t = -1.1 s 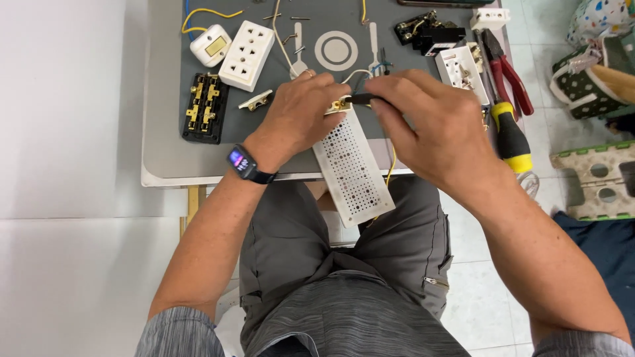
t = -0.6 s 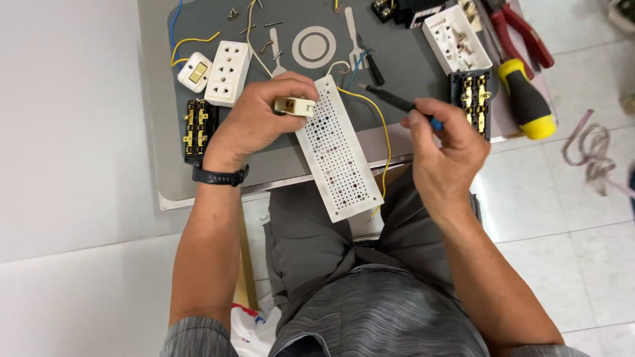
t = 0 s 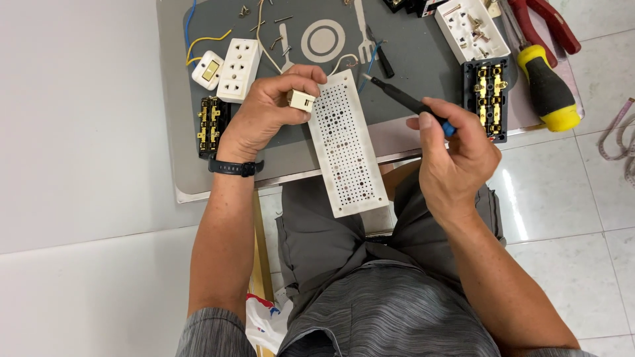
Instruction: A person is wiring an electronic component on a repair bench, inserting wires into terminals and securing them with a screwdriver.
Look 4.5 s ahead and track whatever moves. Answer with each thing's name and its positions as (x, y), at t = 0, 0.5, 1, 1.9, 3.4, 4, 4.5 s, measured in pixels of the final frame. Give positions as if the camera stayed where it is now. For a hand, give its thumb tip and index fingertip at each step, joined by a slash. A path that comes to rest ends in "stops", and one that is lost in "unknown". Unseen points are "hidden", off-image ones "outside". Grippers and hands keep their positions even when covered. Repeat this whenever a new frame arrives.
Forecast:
small cream switch module with brass terminals: (302, 100) (304, 101) (300, 103) (312, 101) (333, 99) (334, 95) (323, 93)
black screwdriver with blue cap: (410, 103) (363, 122) (361, 121) (402, 111) (341, 101) (348, 107) (390, 88)
left hand: (309, 118)/(319, 97) (310, 118)/(320, 97) (308, 120)/(316, 101) (322, 118)/(332, 95) (329, 103)/(335, 89) (333, 102)/(338, 80) (327, 102)/(327, 77)
right hand: (425, 113)/(428, 103) (375, 130)/(382, 121) (379, 126)/(380, 120) (432, 107)/(430, 102) (338, 104)/(337, 84) (358, 112)/(348, 97) (392, 131)/(399, 127)

